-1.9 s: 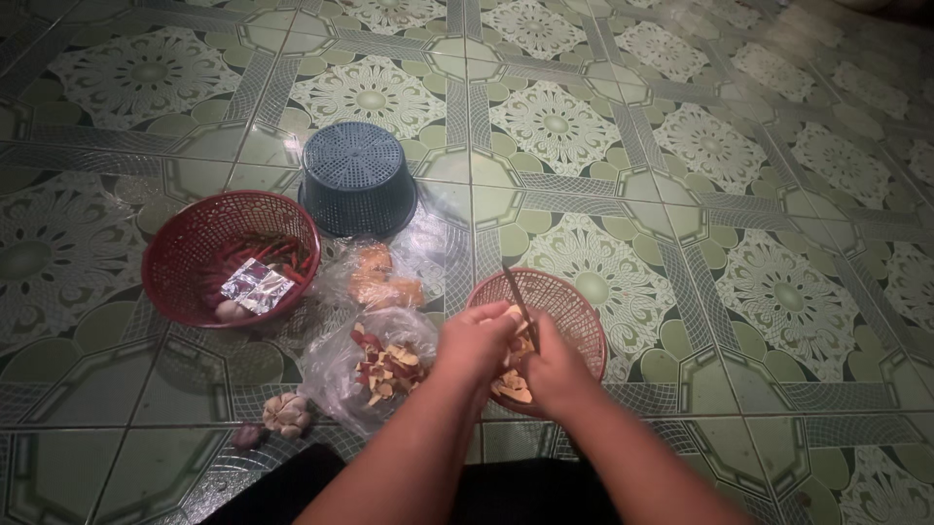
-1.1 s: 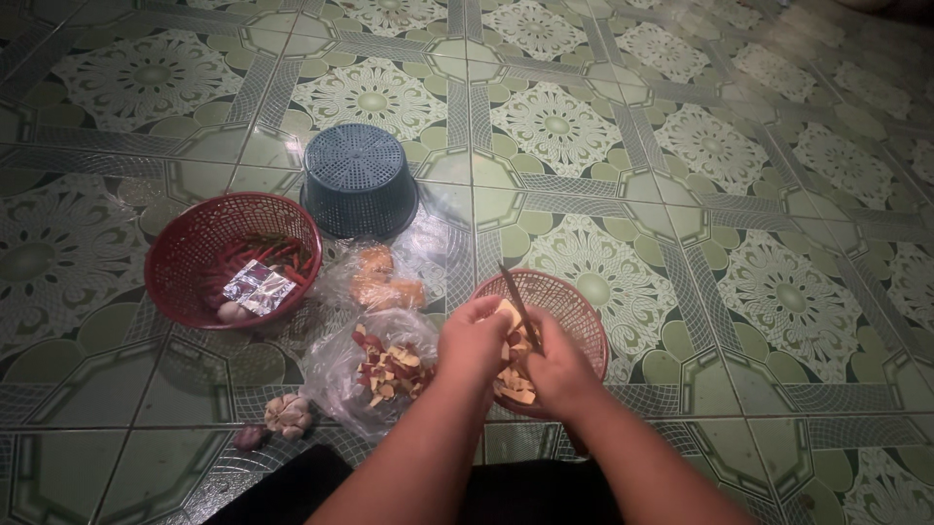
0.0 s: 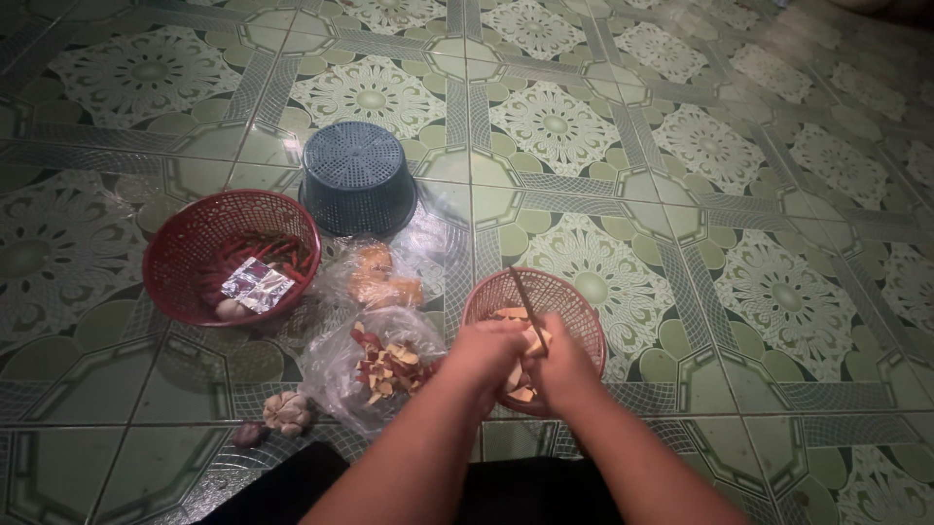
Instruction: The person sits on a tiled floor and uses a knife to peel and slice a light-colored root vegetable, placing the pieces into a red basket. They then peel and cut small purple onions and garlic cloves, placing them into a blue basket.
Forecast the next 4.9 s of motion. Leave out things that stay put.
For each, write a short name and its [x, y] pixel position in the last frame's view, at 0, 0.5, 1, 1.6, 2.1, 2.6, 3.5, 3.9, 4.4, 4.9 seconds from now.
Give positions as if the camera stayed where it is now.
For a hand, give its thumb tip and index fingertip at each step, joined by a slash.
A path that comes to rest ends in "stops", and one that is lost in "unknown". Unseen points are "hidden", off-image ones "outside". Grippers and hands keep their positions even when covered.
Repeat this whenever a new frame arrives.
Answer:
peeled pale root vegetable: [530, 340] [515, 332] [506, 319] [509, 319] [524, 335] [516, 328] [516, 325] [533, 338] [531, 332] [508, 320]
left hand: [526, 337]/[527, 329] [513, 337]/[522, 320] [506, 327]/[500, 306] [511, 327]/[516, 313] [519, 339]/[524, 336] [514, 335]/[525, 316] [517, 326]/[522, 313] [528, 344]/[530, 339] [529, 339]/[537, 316] [511, 320]/[509, 304]
right hand: [524, 354]/[527, 327] [530, 353]/[545, 299] [517, 353]/[509, 313] [515, 354]/[513, 315] [514, 350]/[521, 319] [528, 354]/[541, 325] [522, 353]/[518, 306] [516, 339]/[526, 322] [523, 348]/[519, 327] [529, 360]/[523, 308]

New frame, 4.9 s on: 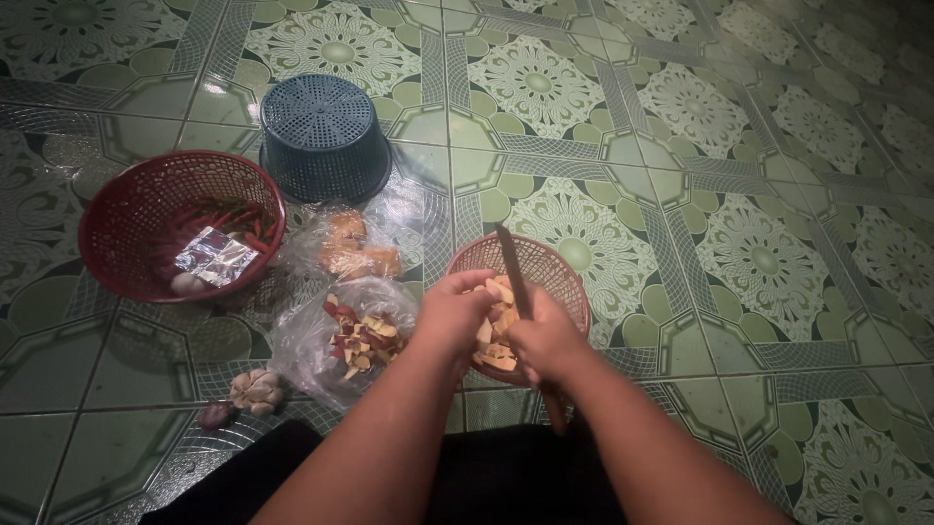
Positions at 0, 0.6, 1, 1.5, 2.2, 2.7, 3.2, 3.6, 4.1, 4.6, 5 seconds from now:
long kitchen knife: [527, 318] [524, 320] [523, 318] [549, 326] [529, 310] [523, 319] [515, 321] [516, 313] [524, 315] [527, 314] [540, 315]
peeled pale root vegetable: [492, 290] [505, 299] [514, 310] [489, 303] [495, 287] [482, 280] [484, 288] [502, 300] [511, 306] [511, 306] [514, 295]
left hand: [495, 291]/[493, 274] [496, 294]/[503, 286] [505, 305]/[509, 304] [492, 308]/[500, 296] [497, 285]/[513, 276] [491, 280]/[478, 258] [493, 290]/[503, 293] [497, 300]/[499, 287] [510, 313]/[531, 294] [522, 317]/[529, 300] [515, 305]/[517, 277]
right hand: [514, 331]/[508, 278] [501, 320]/[508, 285] [495, 317]/[511, 286] [527, 346]/[528, 307] [509, 309]/[504, 281] [509, 327]/[501, 280] [507, 333]/[502, 298] [487, 316]/[506, 297] [502, 325]/[512, 294] [524, 293]/[498, 299] [511, 320]/[521, 300]

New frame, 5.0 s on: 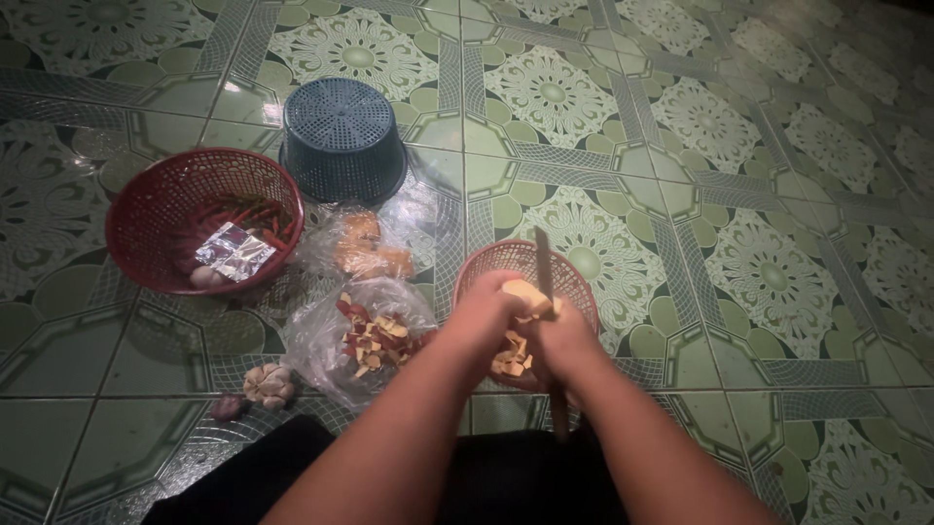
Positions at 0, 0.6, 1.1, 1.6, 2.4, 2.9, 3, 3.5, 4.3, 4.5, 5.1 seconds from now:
long kitchen knife: [549, 318] [534, 321] [529, 322] [526, 324] [542, 317] [531, 322] stops
peeled pale root vegetable: [524, 298] [497, 281] [510, 299] [500, 292] [515, 300] [504, 293] [508, 296] [522, 309] [503, 296] [511, 305] [518, 314]
left hand: [525, 307]/[527, 280] [502, 283]/[506, 269] [502, 289]/[517, 292] [486, 285]/[506, 289] [502, 290]/[516, 284] [497, 285]/[505, 275] [494, 293]/[504, 284] [513, 308]/[533, 309] [499, 290]/[511, 281] [501, 292]/[519, 288] [504, 306]/[517, 309]
right hand: [520, 322]/[529, 303] [521, 327]/[516, 287] [519, 330]/[520, 295] [519, 333]/[518, 284] [529, 329]/[548, 281] [523, 325]/[513, 291] [524, 331]/[516, 294] [510, 308]/[518, 305] [500, 323]/[498, 293] [516, 327]/[514, 294] [505, 313]/[519, 298]

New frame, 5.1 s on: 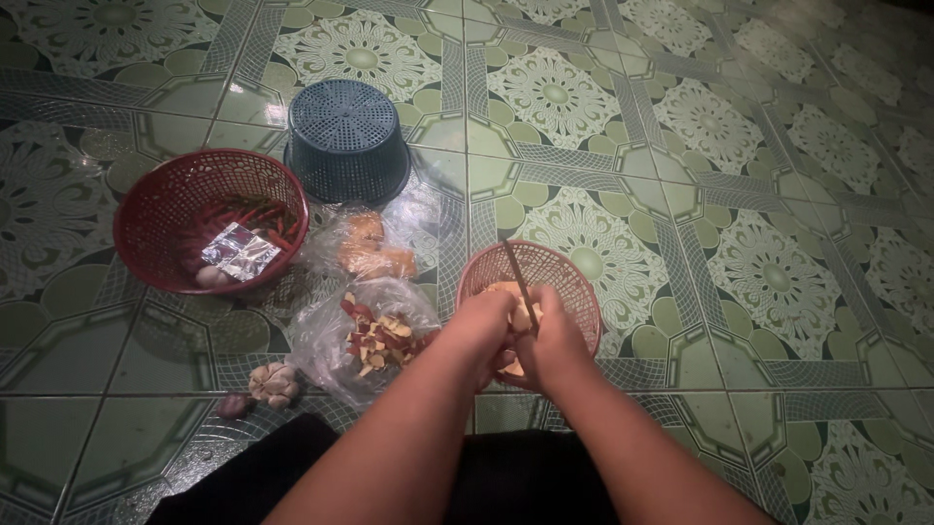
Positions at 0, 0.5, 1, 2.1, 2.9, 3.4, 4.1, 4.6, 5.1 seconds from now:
peeled pale root vegetable: [522, 316] [514, 313] [496, 288] [527, 325] [503, 298] [503, 303] [525, 319] [528, 329] [514, 314]
left hand: [508, 308]/[521, 311] [511, 293]/[526, 299] [503, 298]/[508, 273] [523, 308]/[526, 319] [500, 300]/[512, 281] [495, 299]/[509, 283] [516, 316]/[520, 325] [530, 325]/[537, 320] [506, 312]/[527, 295]
right hand: [509, 315]/[523, 300] [510, 334]/[532, 290] [519, 334]/[504, 285] [513, 332]/[518, 313] [507, 333]/[501, 295] [515, 338]/[504, 289] [513, 331]/[522, 306] [508, 341]/[526, 305] [530, 334]/[524, 325]

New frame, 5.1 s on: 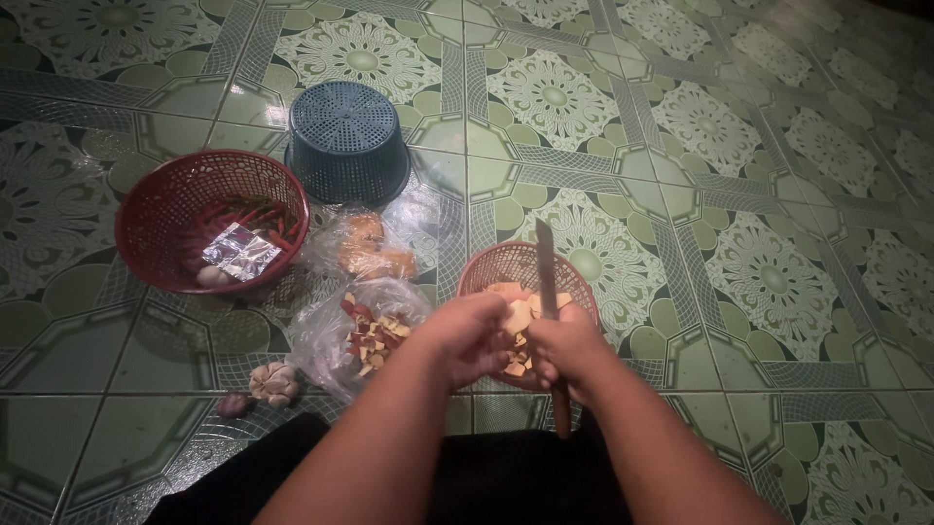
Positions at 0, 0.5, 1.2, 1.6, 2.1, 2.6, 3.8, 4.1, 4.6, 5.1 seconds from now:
long kitchen knife: [552, 322] [553, 321] [530, 323] [528, 322] [531, 324] [534, 325] [549, 325] [551, 327] [559, 310] [530, 322]
peeled pale root vegetable: [515, 315] [520, 307] [499, 287] [504, 292] [509, 292] [519, 310] [515, 301] [521, 301] [511, 286] [511, 288]
left hand: [508, 313]/[528, 296] [512, 307]/[516, 306] [504, 289]/[493, 276] [498, 289]/[493, 274] [501, 296]/[500, 274] [506, 307]/[515, 288] [504, 286]/[507, 265] [517, 282]/[519, 259] [519, 292]/[517, 264] [502, 276]/[504, 267]
right hand: [532, 335]/[525, 325] [533, 310]/[527, 304] [520, 327]/[514, 289] [520, 332]/[509, 290] [520, 332]/[506, 294] [523, 331]/[524, 299] [524, 312]/[526, 330] [526, 309]/[532, 329] [527, 303]/[521, 301] [514, 322]/[521, 289]

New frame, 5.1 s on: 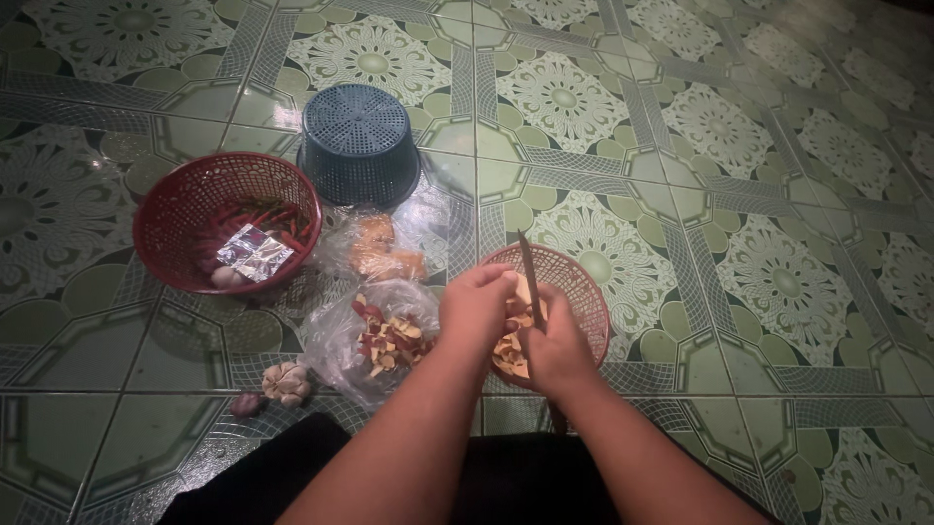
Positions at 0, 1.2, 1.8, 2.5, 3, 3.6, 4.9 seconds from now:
peeled pale root vegetable: [520, 289] [535, 313] [525, 286] [512, 285] [519, 296] [521, 300] [530, 322]
left hand: [511, 277]/[513, 268] [537, 308]/[540, 318] [520, 283]/[520, 278] [513, 288]/[517, 267] [514, 287]/[526, 292] [520, 297]/[537, 289] [537, 333]/[524, 324]
right hand: [522, 322]/[529, 289] [530, 338]/[533, 307] [539, 325]/[569, 276] [530, 327]/[511, 289] [527, 326]/[522, 293] [525, 328]/[535, 290] [533, 294]/[513, 311]

